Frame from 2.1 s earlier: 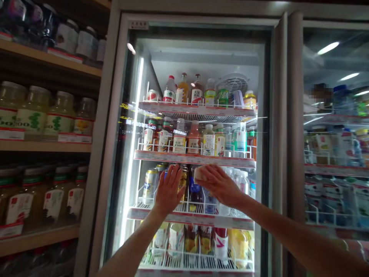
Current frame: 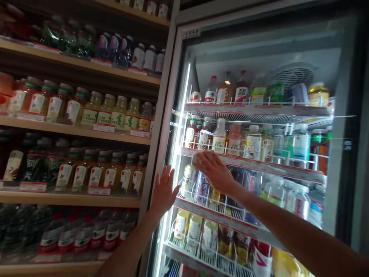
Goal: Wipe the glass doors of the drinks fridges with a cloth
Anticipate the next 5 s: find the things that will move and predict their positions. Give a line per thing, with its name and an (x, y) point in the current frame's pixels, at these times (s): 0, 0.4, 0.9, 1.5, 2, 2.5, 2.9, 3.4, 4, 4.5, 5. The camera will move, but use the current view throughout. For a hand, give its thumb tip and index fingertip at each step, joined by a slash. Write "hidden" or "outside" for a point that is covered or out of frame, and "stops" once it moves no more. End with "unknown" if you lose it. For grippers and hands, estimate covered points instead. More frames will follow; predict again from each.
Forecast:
small white cleaning cloth: (197, 159) (185, 147) (173, 173) (215, 196) (255, 185) (280, 215) (261, 208) (297, 204) (319, 188) (264, 178) (315, 158)
left hand: (178, 185)/(174, 169) (171, 180)/(167, 164) (155, 188)/(147, 171) (198, 194)/(194, 177) (224, 206)/(221, 187) (230, 207)/(228, 190) (229, 207)/(228, 190) unknown
right hand: (207, 164)/(195, 153) (192, 154)/(182, 144) (177, 193)/(167, 186) (224, 206)/(211, 197) (257, 209)/(247, 194) (284, 232)/(281, 213) (270, 227)/(264, 208) (284, 217)/(282, 199) (290, 196)/(301, 180) (271, 190)/(273, 174) (289, 173)/(299, 155)

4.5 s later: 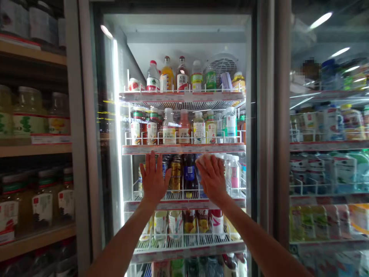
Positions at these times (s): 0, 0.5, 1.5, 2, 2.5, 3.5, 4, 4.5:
small white cleaning cloth: (204, 161) (233, 136) (173, 132) (125, 129) (101, 124) (174, 99) (141, 91) hidden
right hand: (211, 169)/(207, 156) (221, 151)/(223, 135) (172, 149)/(163, 135) (129, 146)/(116, 137) (107, 130)/(96, 127) (178, 104)/(175, 85) (221, 105)/(225, 91) (219, 108)/(221, 96)

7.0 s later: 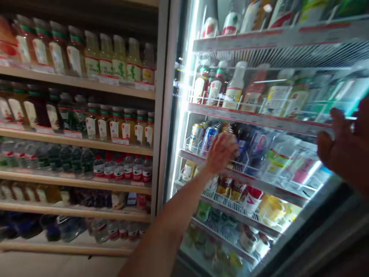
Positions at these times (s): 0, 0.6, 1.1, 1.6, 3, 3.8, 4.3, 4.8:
small white cleaning cloth: (230, 142) (241, 151) (240, 160) (205, 141) hidden (220, 111) (233, 105) (231, 91)
left hand: (230, 153)/(235, 146) (234, 156)/(241, 146) (227, 161)/(238, 156) (207, 150)/(214, 142) unknown

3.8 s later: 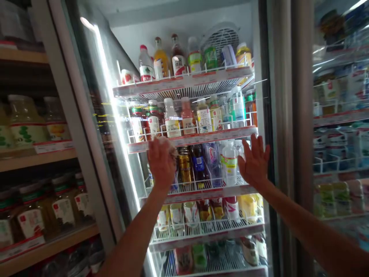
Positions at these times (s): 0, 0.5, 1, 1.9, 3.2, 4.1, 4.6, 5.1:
small white cleaning cloth: (165, 146) (175, 138) (167, 127) (152, 107) (174, 100) (243, 65) (260, 64) (248, 64)
left hand: (166, 156)/(164, 142) (178, 150)/(182, 136) unknown

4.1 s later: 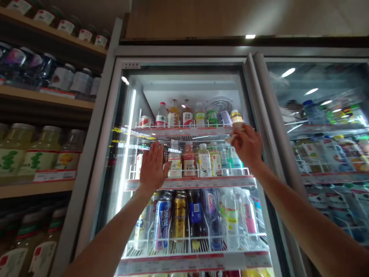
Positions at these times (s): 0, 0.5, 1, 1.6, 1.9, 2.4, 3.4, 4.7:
small white cleaning cloth: (238, 129) (251, 131) (241, 129) (239, 157) (253, 207) (209, 214) (256, 187) (212, 206)
left hand: (171, 161)/(164, 144) (171, 161)/(164, 145) (172, 161)/(163, 146) (181, 194)/(172, 176) (181, 197)/(173, 179) (181, 200)/(173, 184) (181, 201)/(173, 184) (179, 203)/(174, 186)
right hand: (231, 137)/(228, 130) (236, 140)/(233, 129) (232, 141)/(231, 130) (239, 165)/(233, 154) (254, 219)/(249, 205) (224, 221)/(216, 207) (237, 205)/(240, 190) (223, 220)/(217, 207)

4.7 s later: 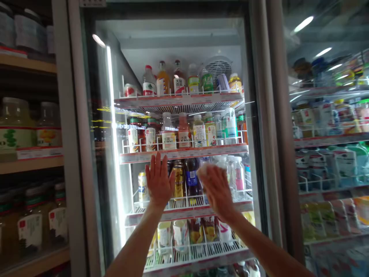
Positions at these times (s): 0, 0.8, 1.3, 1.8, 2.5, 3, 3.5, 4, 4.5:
small white cleaning cloth: (205, 171) (192, 170) (226, 137) (220, 137) (233, 123) (207, 133) (199, 135) (236, 108) (197, 136)
right hand: (214, 181)/(209, 171) (208, 173)/(200, 163) (217, 156)/(215, 142) (214, 158)/(211, 144) (221, 144)/(221, 129) (214, 147)/(209, 134) (207, 146)/(198, 134) (224, 127)/(223, 109) (217, 144)/(218, 124)

